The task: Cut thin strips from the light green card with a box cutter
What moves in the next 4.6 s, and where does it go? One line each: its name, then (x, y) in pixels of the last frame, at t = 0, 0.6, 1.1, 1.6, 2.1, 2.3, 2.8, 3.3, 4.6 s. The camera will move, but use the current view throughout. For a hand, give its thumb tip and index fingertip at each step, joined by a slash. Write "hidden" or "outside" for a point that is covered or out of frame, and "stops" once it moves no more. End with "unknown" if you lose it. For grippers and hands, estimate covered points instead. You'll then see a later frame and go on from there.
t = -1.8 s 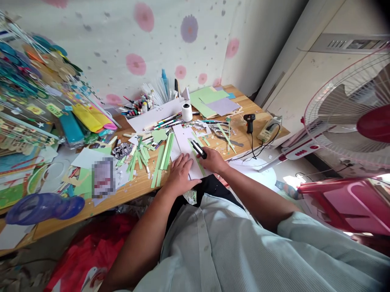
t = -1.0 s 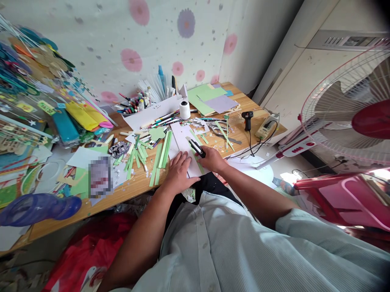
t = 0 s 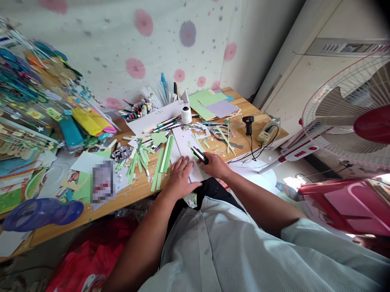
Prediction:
black box cutter: (200, 155) (202, 150) (195, 149) (193, 149) (192, 149) (193, 148) (192, 151) (193, 154) (206, 160)
left hand: (198, 183)/(194, 163) (198, 184)/(194, 164) (199, 184)/(194, 164) (199, 185)/(194, 163) (193, 171)/(193, 165) (193, 171)/(191, 164) (194, 172)/(190, 158) (196, 175)/(191, 157) (196, 175)/(191, 158)
right hand: (203, 166)/(199, 162) (200, 159)/(202, 152) (199, 155)/(196, 149) (196, 156)/(193, 149) (196, 157)/(194, 149) (196, 155)/(195, 149) (196, 158)/(194, 153) (199, 161)/(196, 157) (209, 168)/(206, 156)

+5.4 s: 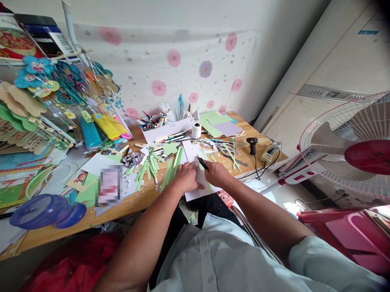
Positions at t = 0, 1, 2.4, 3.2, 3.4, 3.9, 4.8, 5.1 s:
black box cutter: (203, 164) (233, 202) (210, 168) stops
left hand: (204, 188)/(200, 170) (204, 187)/(199, 168) (202, 184)/(204, 173) (200, 184)/(203, 174) (199, 184)/(202, 174) (199, 184)/(202, 174) (203, 199)/(199, 170) (203, 199)/(198, 170)
right hand: (207, 170)/(203, 163) (238, 211)/(227, 202) (212, 179)/(215, 177) stops

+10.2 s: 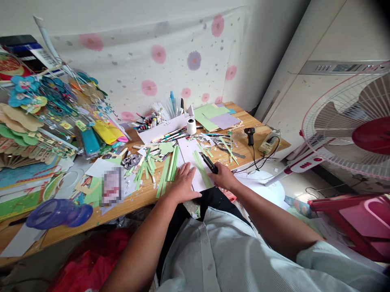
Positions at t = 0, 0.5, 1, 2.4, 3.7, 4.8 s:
black box cutter: (210, 163) (209, 164) (210, 163) (197, 159) (216, 201) (196, 158)
right hand: (210, 174)/(213, 172) (210, 174)/(213, 172) (210, 174)/(213, 172) (200, 165)/(199, 157) (224, 214)/(216, 204) (199, 164)/(198, 156)

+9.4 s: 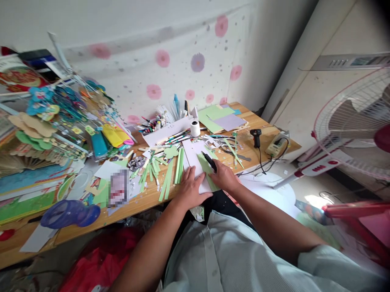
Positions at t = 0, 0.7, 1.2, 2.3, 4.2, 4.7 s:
black box cutter: (210, 161) (210, 162) (210, 162) (210, 163) hidden (218, 173)
left hand: (210, 196)/(205, 175) (208, 195)/(205, 175) (209, 195)/(202, 173) (208, 195)/(202, 173) (209, 195)/(203, 173) (205, 186)/(203, 173)

